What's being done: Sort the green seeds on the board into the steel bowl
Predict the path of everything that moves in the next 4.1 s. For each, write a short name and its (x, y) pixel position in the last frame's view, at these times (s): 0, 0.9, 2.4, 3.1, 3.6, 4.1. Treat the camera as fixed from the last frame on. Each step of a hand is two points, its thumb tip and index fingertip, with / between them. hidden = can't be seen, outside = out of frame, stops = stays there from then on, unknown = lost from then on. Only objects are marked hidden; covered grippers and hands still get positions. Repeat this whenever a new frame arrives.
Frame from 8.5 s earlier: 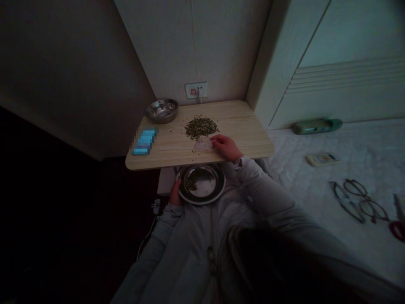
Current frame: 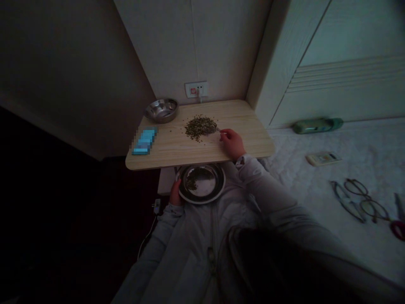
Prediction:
clear plastic scraper: (213, 133) (197, 131) (194, 148) (196, 152) (207, 140) (220, 151)
right hand: (223, 134)/(220, 133) (205, 133)/(201, 130) (202, 146)/(198, 145) (205, 146)/(201, 146) (216, 141)/(213, 138) (230, 150)/(227, 149)

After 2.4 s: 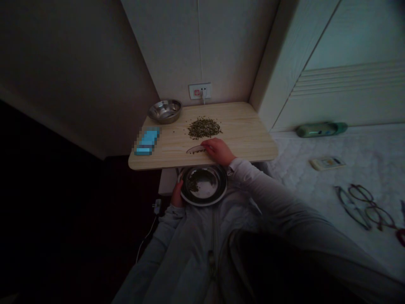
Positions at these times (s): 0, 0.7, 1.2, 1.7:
clear plastic scraper: (196, 149) (198, 153) (210, 141) (222, 153)
right hand: (205, 147)/(200, 146) (207, 147)/(203, 147) (219, 143)/(216, 140) (233, 152)/(229, 151)

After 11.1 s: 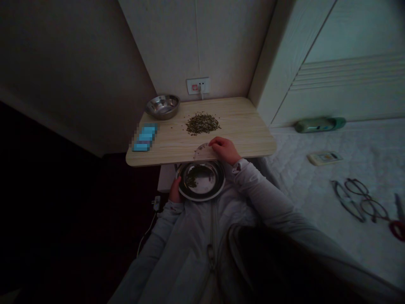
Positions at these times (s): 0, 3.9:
left hand: (181, 175)/(185, 174) (182, 184)/(181, 181)

